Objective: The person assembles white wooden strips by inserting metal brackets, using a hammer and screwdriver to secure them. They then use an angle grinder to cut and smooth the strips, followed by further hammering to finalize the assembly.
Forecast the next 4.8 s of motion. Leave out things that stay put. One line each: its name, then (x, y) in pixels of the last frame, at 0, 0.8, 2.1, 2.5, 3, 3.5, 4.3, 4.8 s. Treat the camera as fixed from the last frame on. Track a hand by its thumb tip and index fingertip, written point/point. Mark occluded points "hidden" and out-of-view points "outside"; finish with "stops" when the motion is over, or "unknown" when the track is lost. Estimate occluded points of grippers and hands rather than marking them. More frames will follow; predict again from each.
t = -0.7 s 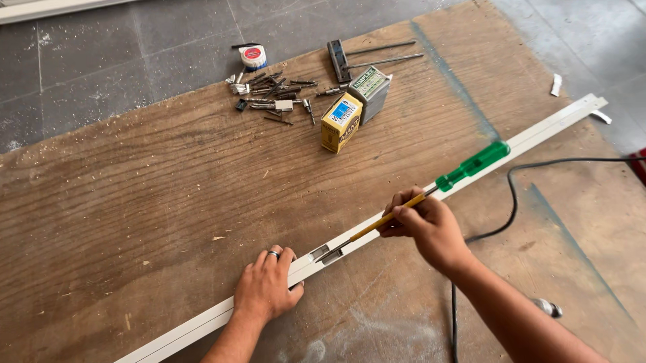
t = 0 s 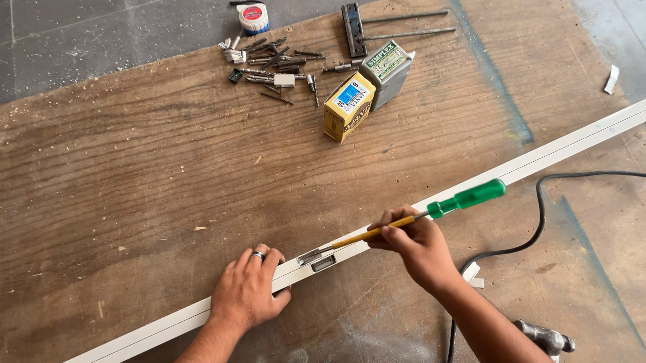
pair of long white slotted strips: (323, 257) (286, 276) (325, 252) (324, 255) (324, 233) hidden hidden hidden
green-handled screwdriver with yellow shaft: (406, 221) (134, 302) (252, 333) (452, 199) (455, 346) stops
left hand: (284, 293)/(276, 261) (284, 280)/(280, 266) (264, 297)/(277, 249) (286, 291)/(275, 255) (290, 270)/(265, 250) unknown
right hand: (383, 223)/(382, 220) (199, 286)/(198, 285) (285, 310)/(284, 297) (413, 209)/(417, 200) (405, 271)/(431, 252) unknown

